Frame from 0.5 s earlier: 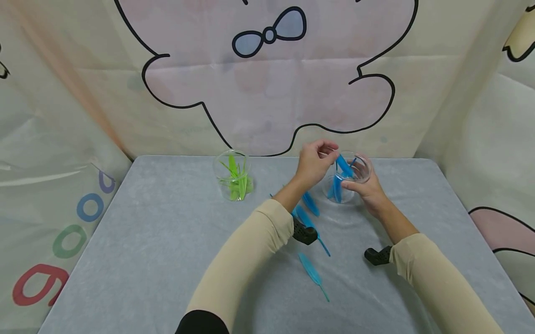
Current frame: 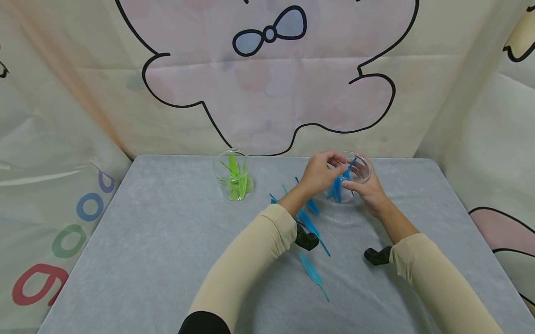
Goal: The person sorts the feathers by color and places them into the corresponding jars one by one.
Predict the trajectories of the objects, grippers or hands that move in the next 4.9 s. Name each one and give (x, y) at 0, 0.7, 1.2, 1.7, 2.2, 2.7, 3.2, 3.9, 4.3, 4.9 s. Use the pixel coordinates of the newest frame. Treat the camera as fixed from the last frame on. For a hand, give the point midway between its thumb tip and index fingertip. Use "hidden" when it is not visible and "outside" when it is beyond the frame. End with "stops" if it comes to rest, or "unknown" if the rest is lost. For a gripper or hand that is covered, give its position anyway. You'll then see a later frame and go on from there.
light turquoise feather: (313, 274) (313, 274) (313, 274) (313, 274) (313, 274) (313, 274) (312, 274) (311, 273) (308, 269) (319, 245)
left hand: (351, 165) (353, 171) (339, 200) (324, 238) (310, 249) (307, 253) (307, 251) (306, 249) (309, 242) (316, 220)

